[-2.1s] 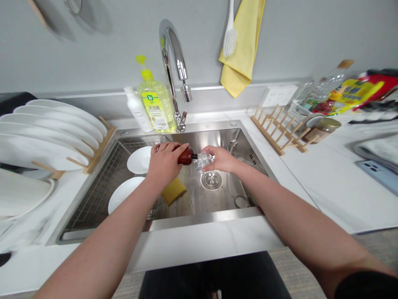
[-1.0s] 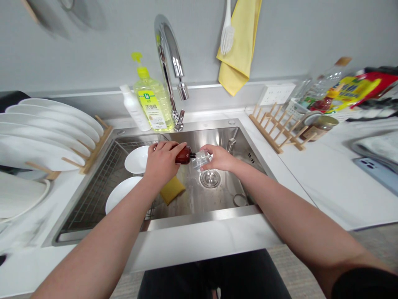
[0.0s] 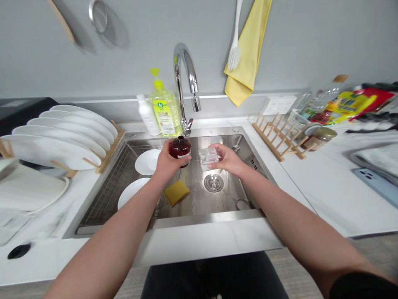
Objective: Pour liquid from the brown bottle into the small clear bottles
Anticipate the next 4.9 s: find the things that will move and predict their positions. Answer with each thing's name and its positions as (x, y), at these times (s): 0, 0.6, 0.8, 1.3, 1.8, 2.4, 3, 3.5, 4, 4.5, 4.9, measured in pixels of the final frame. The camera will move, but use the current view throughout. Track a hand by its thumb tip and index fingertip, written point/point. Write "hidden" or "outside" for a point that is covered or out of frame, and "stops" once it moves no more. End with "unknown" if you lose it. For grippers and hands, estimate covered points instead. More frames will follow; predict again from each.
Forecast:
brown bottle: (180, 151) (183, 150) (181, 152) (173, 148) (173, 150) (177, 185) outside outside outside outside outside
small clear bottle: (209, 157) (219, 169) (252, 195) (327, 232) (327, 221) (323, 217) (321, 220) stops
black bottle cap: (19, 251) (19, 251) (19, 251) (19, 251) (19, 251) (19, 251) (19, 251) (17, 262) (13, 251) outside hidden
left hand: (190, 157)/(178, 141) (190, 160)/(181, 142) (190, 159)/(179, 142) (184, 155)/(168, 139) (187, 157)/(173, 140) (198, 209)/(175, 164) unknown
right hand: (207, 168)/(209, 151) (219, 187)/(222, 158) (254, 221)/(253, 178) (330, 254)/(331, 218) (333, 240)/(331, 210) (339, 242)/(329, 196) outside outside outside outside unknown

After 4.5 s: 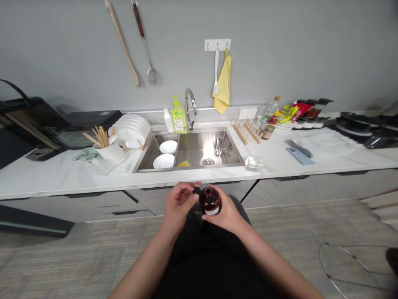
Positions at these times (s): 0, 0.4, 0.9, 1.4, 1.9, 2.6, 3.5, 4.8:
brown bottle: (210, 202) (216, 214) (209, 213) (143, 188) (100, 175) (104, 171) stops
small clear bottle: (254, 164) (254, 164) (254, 164) (254, 164) (254, 164) (254, 164) (255, 164) (206, 193)
black bottle cap: (197, 192) (209, 207) (208, 204) (132, 178) (90, 170) (92, 165) stops
white pump top: hidden hidden hidden hidden hidden hidden (158, 174) (200, 179)
left hand: (198, 195)/(192, 192) (219, 212)/(212, 207) (210, 217)/(205, 205) (146, 187)/(128, 173) (107, 171)/(88, 165) (130, 168)/(125, 163) (165, 179)/(156, 176) (196, 180)/(206, 179)
right hand: (203, 217)/(207, 187) (207, 230)/(212, 197) (201, 227)/(205, 197) (167, 209)/(176, 175) (202, 194)/(200, 184) (218, 190)/(216, 183) (252, 170)/(259, 155) (201, 204)/(205, 180)

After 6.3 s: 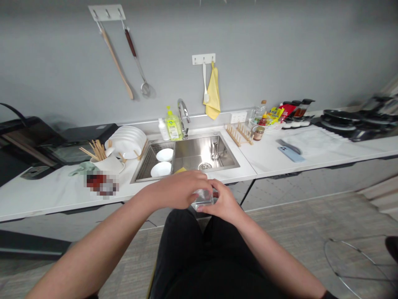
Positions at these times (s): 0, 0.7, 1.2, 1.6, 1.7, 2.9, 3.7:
small clear bottle: (204, 198) (205, 196) (203, 194) (203, 200) (204, 197) (259, 146) (255, 147)
white pump top: hidden (202, 183) (201, 188) (201, 188) (202, 187) (251, 148) (250, 148)
left hand: (199, 196)/(213, 197) (201, 193)/(200, 173) (207, 197)/(202, 175) (205, 195)/(204, 180) (204, 193)/(202, 175) (180, 169)/(177, 166) (76, 186)/(69, 178)
right hand: (196, 209)/(201, 186) (199, 209)/(204, 184) (198, 208)/(203, 183) (202, 212)/(200, 187) (202, 208)/(202, 185) (252, 148)/(272, 145) (202, 171)/(203, 170)

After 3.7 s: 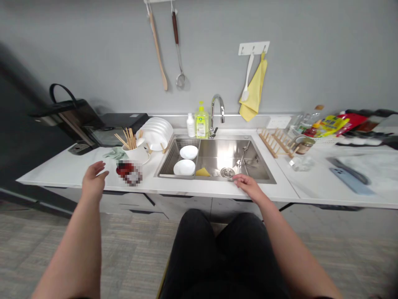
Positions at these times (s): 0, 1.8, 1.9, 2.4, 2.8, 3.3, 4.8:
small clear bottle: hidden hidden (153, 196) (236, 223) (239, 233) (233, 236) (236, 231)
white pump top: hidden hidden (145, 189) (230, 215) (235, 221) (226, 225) (225, 224)
right hand: (233, 182)/(233, 180) (234, 181)/(234, 179) (224, 198)/(224, 188) (232, 242)/(230, 209) (231, 251)/(231, 213) (228, 256)/(227, 219) (227, 248)/(230, 216)

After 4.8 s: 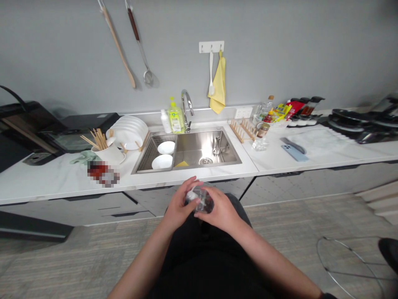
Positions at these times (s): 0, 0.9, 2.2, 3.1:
small clear bottle: (203, 200) (203, 198) (227, 168) (231, 167)
white pump top: (192, 195) (185, 183) (144, 174) (126, 170)
left hand: (201, 199)/(196, 179) (190, 187)/(185, 175) (147, 176)/(142, 176) (130, 172)/(123, 172)
right hand: (197, 215)/(197, 190) (197, 211)/(200, 186) (222, 170)/(229, 161) (228, 170)/(234, 156)

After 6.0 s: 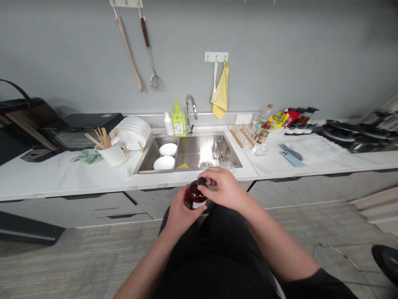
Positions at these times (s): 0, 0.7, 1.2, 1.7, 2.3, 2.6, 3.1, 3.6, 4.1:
brown bottle: hidden (182, 187) (181, 180) (183, 181) (188, 148) (191, 142) (191, 144) stops
small clear bottle: hidden (227, 170) (227, 170) (228, 170) (215, 149) (207, 146) (206, 150) (205, 152) (205, 153)
black bottle cap: (201, 182) (252, 168) (248, 166) stops
right hand: (202, 186)/(200, 185) (250, 169)/(251, 166) (248, 168)/(252, 161) (226, 175)/(227, 158) (213, 154)/(215, 142) (203, 151)/(205, 139) (203, 153)/(205, 141) (203, 155)/(204, 145) (202, 156)/(204, 145)

